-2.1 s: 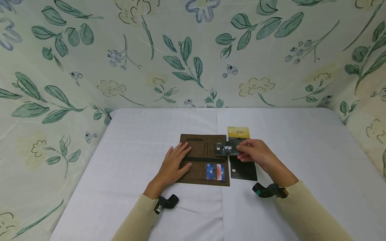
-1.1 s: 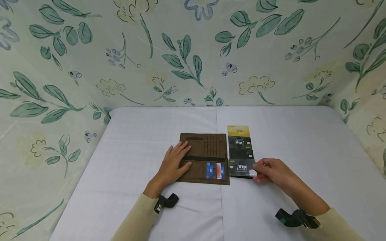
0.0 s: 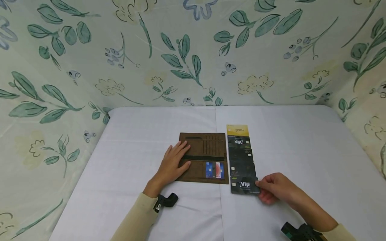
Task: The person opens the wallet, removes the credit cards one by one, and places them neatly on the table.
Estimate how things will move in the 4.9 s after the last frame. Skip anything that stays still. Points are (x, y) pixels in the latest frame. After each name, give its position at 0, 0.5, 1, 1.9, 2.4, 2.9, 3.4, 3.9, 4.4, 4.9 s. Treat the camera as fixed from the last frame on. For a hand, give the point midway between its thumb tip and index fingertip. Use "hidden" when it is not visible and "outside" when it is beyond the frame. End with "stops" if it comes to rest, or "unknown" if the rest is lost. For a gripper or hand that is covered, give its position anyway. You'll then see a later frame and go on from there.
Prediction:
right hand: (260, 189) (261, 192) (260, 189) (262, 190) (260, 189) (245, 175) (235, 166) (231, 163) stops

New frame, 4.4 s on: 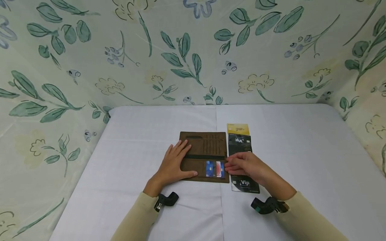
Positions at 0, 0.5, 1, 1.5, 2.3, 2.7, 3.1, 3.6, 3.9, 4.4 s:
right hand: (231, 161) (233, 159) (231, 159) (229, 160) (227, 162) (226, 164) (226, 165) stops

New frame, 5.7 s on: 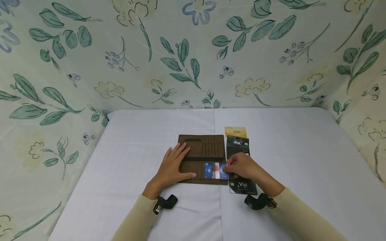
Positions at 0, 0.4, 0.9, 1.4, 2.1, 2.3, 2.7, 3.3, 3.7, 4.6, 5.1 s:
blue VIP card: (224, 171) (225, 171) (225, 172) (226, 171) (227, 171) (228, 171) (229, 171) (229, 171) (230, 171) (237, 160) (250, 140)
right hand: (229, 169) (229, 169) (231, 170) (233, 170) (235, 169) (235, 170) (237, 170) (237, 170) (239, 170) (249, 155) (263, 137)

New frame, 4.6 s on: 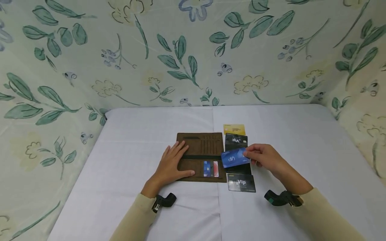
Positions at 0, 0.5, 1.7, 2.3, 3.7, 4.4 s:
blue VIP card: (236, 158) (249, 138) (258, 130) stops
right hand: (247, 153) (262, 135) (272, 126) (272, 126) (271, 127) (267, 128)

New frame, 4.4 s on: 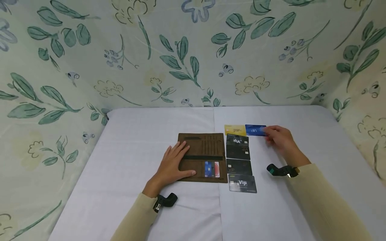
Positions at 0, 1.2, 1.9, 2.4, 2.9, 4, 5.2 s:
right hand: (268, 129) (226, 162) (225, 162) (224, 162) (223, 163) (221, 165) (222, 167)

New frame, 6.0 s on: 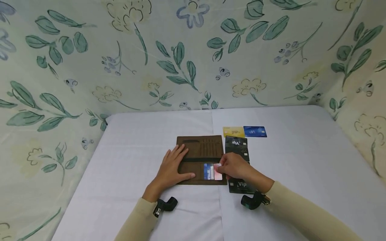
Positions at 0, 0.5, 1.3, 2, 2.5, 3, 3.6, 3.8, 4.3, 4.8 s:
right hand: (221, 169) (221, 170) (220, 170) (221, 170) (225, 171) (228, 172) (229, 173) stops

